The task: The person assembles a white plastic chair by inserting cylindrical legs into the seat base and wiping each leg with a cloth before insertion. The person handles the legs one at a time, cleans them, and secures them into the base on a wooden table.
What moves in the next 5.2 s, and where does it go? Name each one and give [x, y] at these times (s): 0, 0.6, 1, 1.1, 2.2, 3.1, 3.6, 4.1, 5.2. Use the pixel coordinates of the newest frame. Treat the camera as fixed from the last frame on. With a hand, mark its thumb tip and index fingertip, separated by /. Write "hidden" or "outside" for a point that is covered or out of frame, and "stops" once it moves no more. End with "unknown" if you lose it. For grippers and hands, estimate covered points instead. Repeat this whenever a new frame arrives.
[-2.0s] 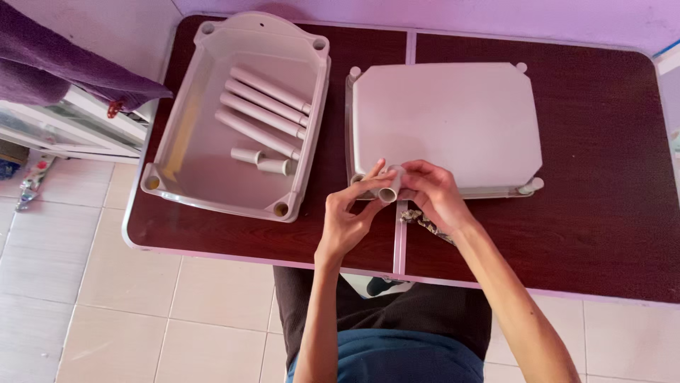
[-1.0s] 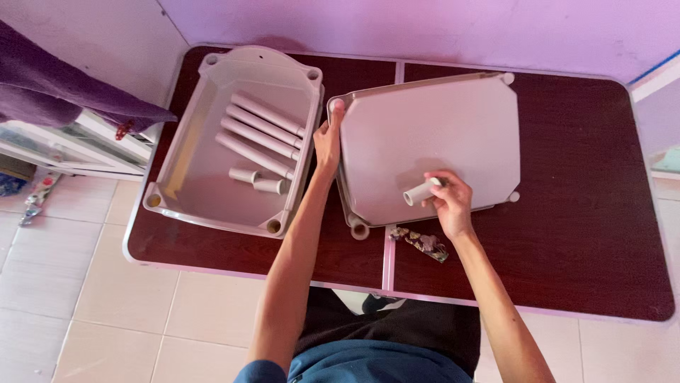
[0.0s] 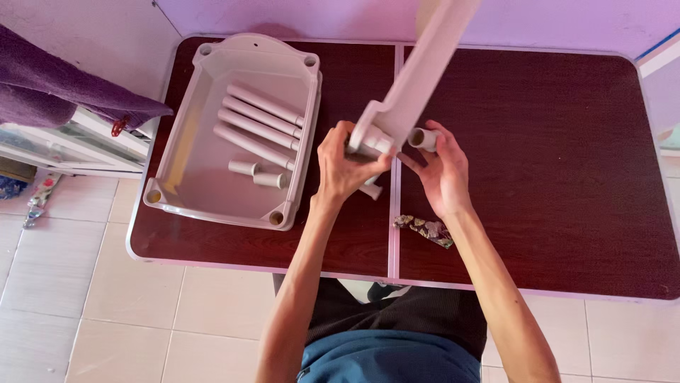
white plastic seat base: [409, 85] [416, 78] [406, 79] [407, 80] [403, 59] [391, 56] [390, 53] [395, 60] [392, 51]
short white plastic leg: [425, 138] [421, 147] [421, 147] [415, 149] [401, 147] [398, 147] [398, 144] stops
left hand: [393, 154]/[361, 133] [375, 115]/[373, 142] [364, 120]/[379, 136] [368, 119]/[377, 138] [365, 120]/[373, 141] [360, 124]/[370, 145] [359, 121]/[369, 142] [358, 123]/[366, 145] [357, 119]/[368, 137]
right hand: [442, 138]/[426, 126] [439, 145]/[425, 137] [428, 149]/[433, 140] [419, 153]/[423, 144] [406, 131]/[406, 165] [411, 132]/[407, 160] [412, 120]/[411, 156] [413, 125]/[407, 151] [411, 121]/[409, 147]

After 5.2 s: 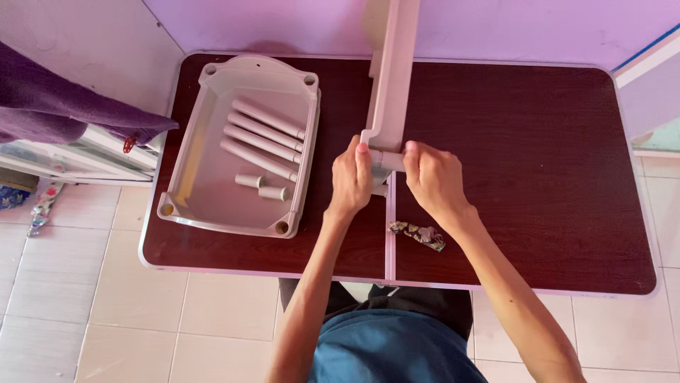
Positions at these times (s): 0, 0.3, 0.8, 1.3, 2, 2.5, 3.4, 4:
white plastic seat base: [391, 83] [390, 85] [389, 84] [413, 97] [439, 105] [465, 139] [461, 127] [473, 122]
short white plastic leg: [394, 161] [396, 160] [392, 159] [383, 170] [373, 171] [360, 167] [363, 167] [391, 170]
left hand: [360, 144]/[370, 158] [361, 142]/[368, 159] [355, 143]/[366, 161] [358, 137]/[361, 160] [340, 139]/[354, 130] [359, 189]/[336, 112] [372, 192]/[338, 126] [376, 124]/[386, 117]
right hand: [409, 144]/[407, 166] [407, 140]/[399, 168] [412, 147]/[418, 175] [397, 162]/[395, 190] [391, 190]/[394, 116] [373, 197]/[394, 124] [377, 194]/[373, 123] [408, 196]/[397, 132]

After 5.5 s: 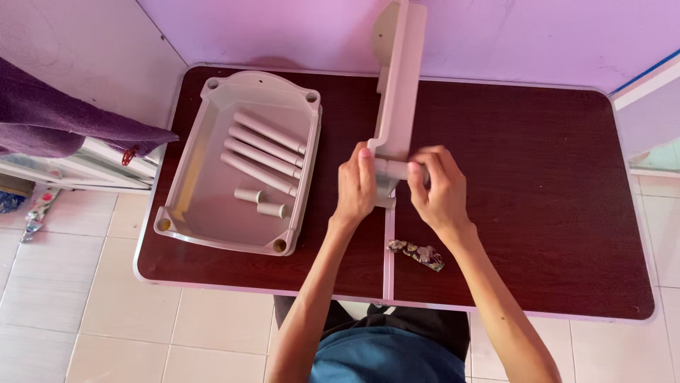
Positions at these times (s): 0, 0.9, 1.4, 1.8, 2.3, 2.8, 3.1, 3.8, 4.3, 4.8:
white plastic seat base: [397, 101] [405, 93] [405, 92] [399, 95] [397, 96] [397, 102] [391, 98] [386, 99] [377, 97] [391, 102]
short white plastic leg: [398, 170] [405, 165] [401, 163] [406, 167] [403, 170] [402, 170] [398, 167] [389, 169] [385, 165] [395, 174]
left hand: [363, 147]/[381, 153] [370, 144]/[386, 146] [371, 146]/[384, 148] [374, 149]/[387, 155] [372, 149]/[384, 156] [368, 152]/[381, 156] [363, 153]/[379, 154] [354, 148]/[368, 159] [348, 150]/[363, 160] [360, 154]/[373, 164]
right hand: [411, 159]/[414, 165] [421, 146]/[418, 177] [419, 152]/[419, 180] [424, 145]/[419, 164] [418, 150]/[415, 181] [420, 153]/[423, 184] [414, 145]/[415, 179] [402, 154]/[404, 170] [396, 150]/[406, 181] [409, 154]/[417, 189]

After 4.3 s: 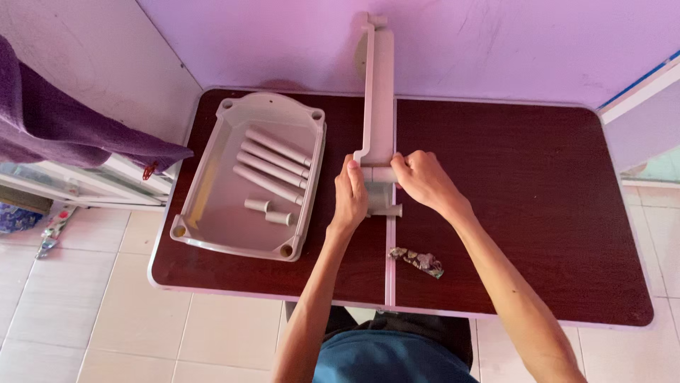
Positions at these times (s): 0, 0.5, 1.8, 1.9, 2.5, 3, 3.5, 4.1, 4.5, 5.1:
white plastic seat base: [378, 112] [391, 116] [409, 124] [422, 132] [463, 174] [463, 169] [461, 169] [468, 164] [470, 170] [453, 158]
short white plastic leg: [386, 174] [395, 182] [389, 190] [382, 199] [369, 203] [369, 197] [367, 189] [374, 175] [373, 174] [332, 188]
left hand: [351, 160]/[365, 170] [363, 163]/[375, 173] [354, 158]/[371, 155] [352, 160]/[371, 161] [383, 236]/[351, 156] [372, 224]/[347, 156] [368, 209]/[346, 157] [374, 154]/[362, 140] [377, 140]/[375, 141] [324, 158]/[332, 158]
right hand: [396, 160]/[405, 189] [408, 164]/[416, 197] [408, 212]/[410, 168] [403, 221]/[401, 165] [386, 226]/[384, 160] [380, 221]/[378, 146] [378, 210]/[375, 149] [382, 197]/[384, 137] [472, 164]/[480, 155] [517, 191]/[484, 168]

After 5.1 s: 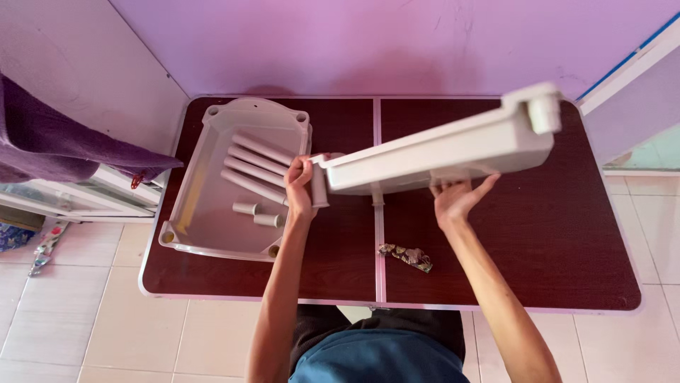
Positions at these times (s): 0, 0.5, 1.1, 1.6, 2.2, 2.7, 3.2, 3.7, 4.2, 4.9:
white plastic seat base: [436, 154] [447, 134] [426, 145] [422, 147] [414, 147] stops
short white plastic leg: [320, 189] [340, 195] [347, 206] stops
short white plastic leg: [268, 220] [268, 220] [268, 220] [268, 220] [268, 220] [268, 221] [345, 211] [371, 205] [409, 132] [422, 75]
patterned cloth: [406, 256] [406, 256] [406, 256] [406, 256] [406, 256] [406, 256] [406, 256] [415, 248] [426, 233] [461, 79]
left hand: [308, 161]/[316, 160] [339, 166]/[336, 154] [336, 153]/[348, 151] [334, 164]/[328, 148] [273, 216]/[276, 209] [256, 220]/[255, 212] [345, 223]/[341, 204] [373, 216]/[369, 190] [412, 149]/[403, 97] [422, 86]/[418, 43]
right hand: [498, 182]/[468, 162] [523, 166]/[519, 137] [488, 170]/[489, 139] [477, 175]/[507, 153] [314, 216]/[311, 213] [274, 228]/[275, 221] [348, 207]/[351, 197] [393, 254]/[393, 234] [417, 234]/[407, 225] [456, 79]/[454, 59]

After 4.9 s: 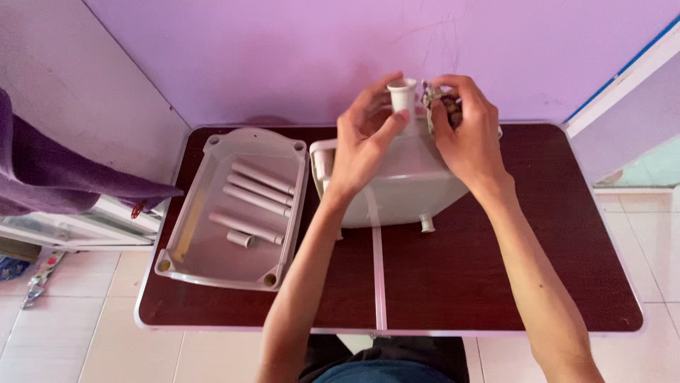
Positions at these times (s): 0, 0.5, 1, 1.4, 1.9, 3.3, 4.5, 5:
patterned cloth: [441, 106] [426, 113] [429, 126] [430, 144] [428, 147] [425, 139] [422, 142] [429, 139]
left hand: [403, 113]/[398, 71] [393, 117]/[398, 79] [386, 117]/[394, 81] [391, 118]/[400, 78] [389, 117]/[399, 79] [386, 111]/[395, 83] [381, 107]/[384, 80] [386, 111]/[386, 79]
right hand: [438, 104]/[435, 85] [408, 107]/[413, 100] [406, 119]/[408, 107] [408, 122]/[405, 119] [404, 128]/[402, 123] [409, 114]/[414, 107] [407, 129]/[408, 122] [413, 120]/[411, 116]

